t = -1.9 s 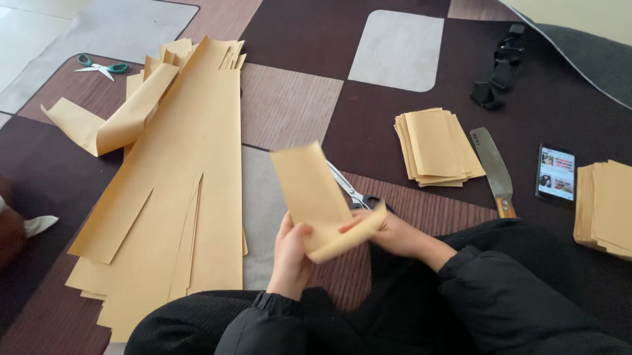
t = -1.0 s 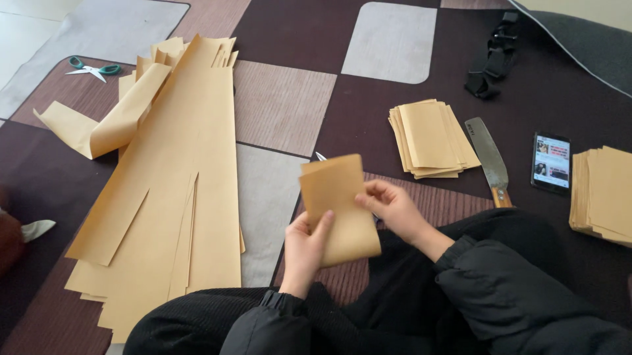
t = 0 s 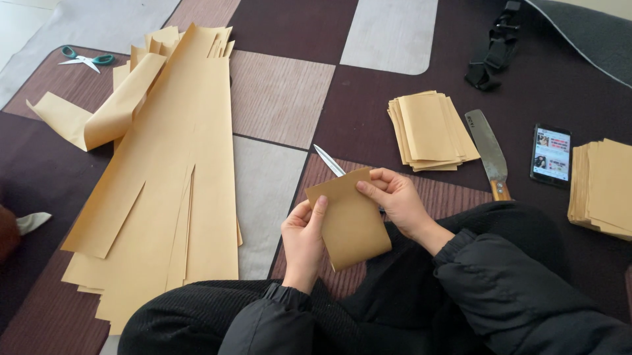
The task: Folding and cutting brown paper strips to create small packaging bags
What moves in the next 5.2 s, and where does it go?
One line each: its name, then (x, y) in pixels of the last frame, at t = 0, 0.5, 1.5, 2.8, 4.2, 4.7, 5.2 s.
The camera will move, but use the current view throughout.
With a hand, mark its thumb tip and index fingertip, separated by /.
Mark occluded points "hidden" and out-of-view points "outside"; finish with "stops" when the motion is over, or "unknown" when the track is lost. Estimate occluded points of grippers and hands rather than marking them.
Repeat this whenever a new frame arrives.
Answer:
brown paper strip: (350, 219) (349, 219) (344, 220) (347, 197) (342, 192) (335, 222) (339, 205)
left hand: (325, 197)/(328, 197) (324, 196)/(327, 198) (323, 201)/(325, 202) (302, 195)/(304, 202) (285, 190)/(288, 197) (318, 198)/(311, 198) (329, 207)/(334, 208)
right hand: (357, 184)/(357, 179) (357, 183)/(357, 180) (357, 181)/(358, 162) (398, 152)/(389, 162) (401, 153)/(393, 161) (356, 188)/(352, 176) (342, 204)/(345, 201)

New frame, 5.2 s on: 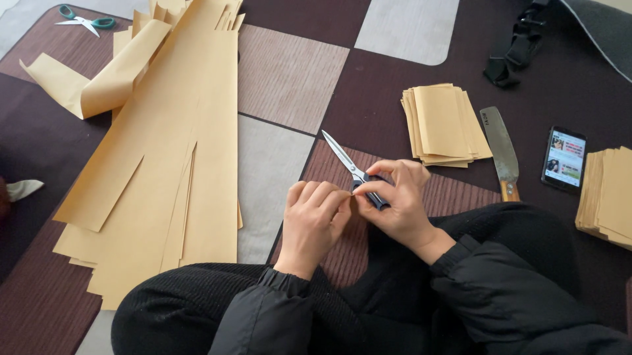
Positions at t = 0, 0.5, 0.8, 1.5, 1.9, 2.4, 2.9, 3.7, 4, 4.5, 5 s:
brown paper strip: (353, 196) (352, 192) (353, 180) (313, 220) (317, 222) (310, 209) (299, 212) (303, 203) (308, 206) stops
large scissors with navy handles: (357, 175) (357, 175) (357, 175) (355, 174) (357, 178) (393, 233) (407, 252) (389, 238) (362, 241) (347, 237) (347, 239)
left hand: (343, 197)/(348, 199) (341, 194)/(345, 194) (326, 185)/(329, 183) (277, 168)/(288, 168) (284, 166)/(295, 168) (264, 160)/(281, 159) (249, 163)/(269, 165) (253, 162)/(280, 166) (254, 165)/(273, 156) stops
right hand: (355, 195)/(358, 193) (355, 191)/(356, 186) (380, 167)/(382, 165) (364, 188)/(368, 183) (363, 207)/(369, 195) (408, 257)/(394, 272) (423, 269)/(423, 298) (406, 258)/(405, 278) (409, 273)/(375, 269) (396, 262)/(366, 267) (392, 273)/(367, 266)

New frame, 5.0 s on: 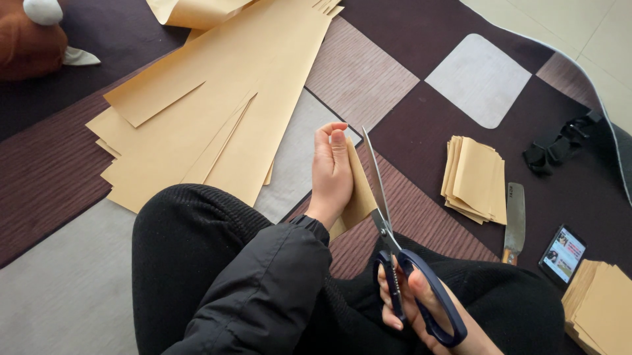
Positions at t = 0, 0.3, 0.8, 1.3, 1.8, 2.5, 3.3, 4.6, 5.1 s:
brown paper strip: (359, 192) (358, 193) (359, 194) (358, 193) (359, 194) (361, 193) (358, 193) (347, 199) (384, 168)
large scissors with navy handles: (385, 232) (385, 233) (383, 235) (382, 235) (381, 236) (383, 230) (385, 230) (386, 199) (386, 202)
left hand: (336, 133)/(345, 132) (334, 133)/(346, 130) (333, 133)/(345, 131) (332, 133)/(345, 130) (332, 133)/(344, 129) (336, 134)/(345, 139) (341, 135)/(347, 159) (309, 147)/(326, 159) (295, 159)/(309, 163)
right hand: (415, 276)/(385, 265) (411, 280)/(380, 276) (402, 280)/(377, 282) (392, 282)/(375, 283) (388, 284)/(375, 286) (401, 263)/(377, 278) (402, 258)/(381, 277) (382, 211)/(387, 201) (392, 210)/(392, 210)

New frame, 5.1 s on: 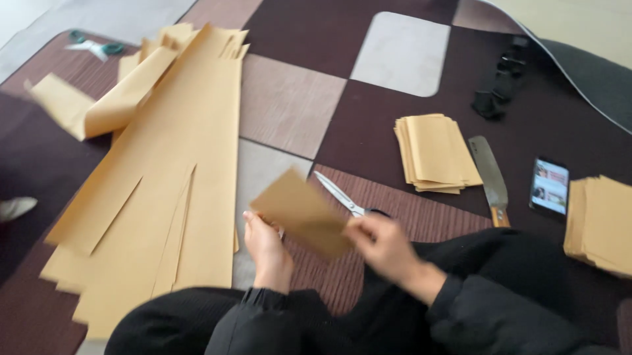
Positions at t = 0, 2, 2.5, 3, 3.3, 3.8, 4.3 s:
brown paper strip: (301, 213) (425, 132) (431, 147) stops
right hand: (349, 229)/(350, 228) (396, 158)/(413, 145) (404, 150)/(413, 151) (349, 213)/(337, 230) (349, 220)/(341, 236) (338, 213)/(336, 227) (344, 216)/(350, 251)

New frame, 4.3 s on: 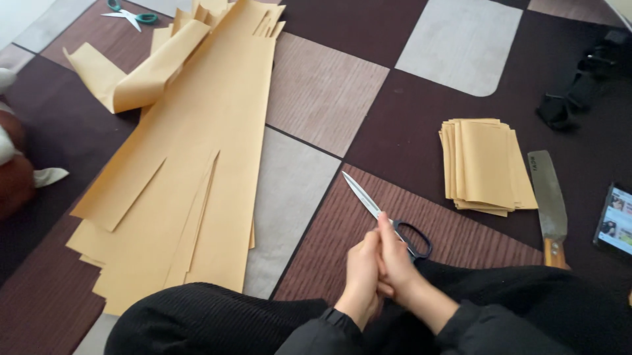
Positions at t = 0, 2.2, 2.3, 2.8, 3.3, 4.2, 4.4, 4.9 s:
brown paper strip: (240, 160) (240, 160) (240, 160) (240, 160) (240, 160) (240, 160) (240, 160) (252, 148)
left hand: (378, 233)/(393, 251) (378, 222)/(383, 200) (382, 224)/(387, 203) (416, 251)/(397, 226) (392, 232)/(421, 225) (203, 155)/(215, 180) (210, 166)/(213, 184) (243, 181)/(220, 179)
right hand: (373, 223)/(375, 262) (386, 222)/(386, 200) (393, 209)/(391, 193) (390, 198)/(396, 227) (431, 191)/(438, 192) (392, 205)/(419, 214) (383, 200)/(410, 209) (376, 198)/(398, 205)

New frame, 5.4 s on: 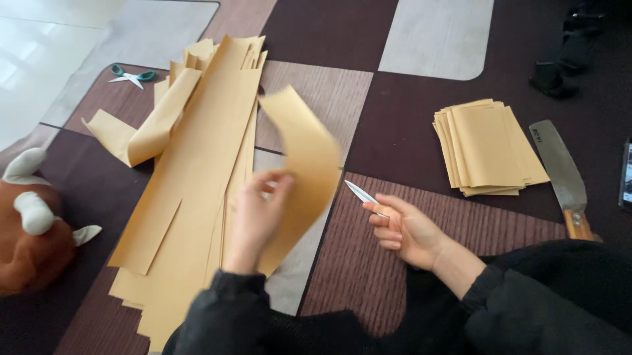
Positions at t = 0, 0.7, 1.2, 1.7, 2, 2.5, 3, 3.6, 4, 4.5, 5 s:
brown paper strip: (308, 173) (361, 246) (309, 266) (380, 252) (359, 280) (360, 287) (361, 288) (358, 291) stops
left hand: (290, 183)/(287, 179) (269, 238)/(294, 244) (305, 231)/(297, 219) (363, 267)/(354, 244) (355, 243)/(349, 230) (353, 245)/(351, 224) (362, 250)/(355, 223) (361, 249)/(354, 224) (362, 251)/(354, 225) (360, 251)/(352, 225) (355, 253)/(351, 229)
right hand: (377, 196)/(367, 208) (405, 229)/(389, 248) (394, 279)/(374, 249) (418, 204)/(415, 203) (387, 229)/(385, 225) (399, 228)/(405, 212) (398, 227)/(399, 218) (396, 230)/(396, 220) (394, 231)/(395, 221) (397, 229)/(395, 222) (390, 233)/(388, 222)

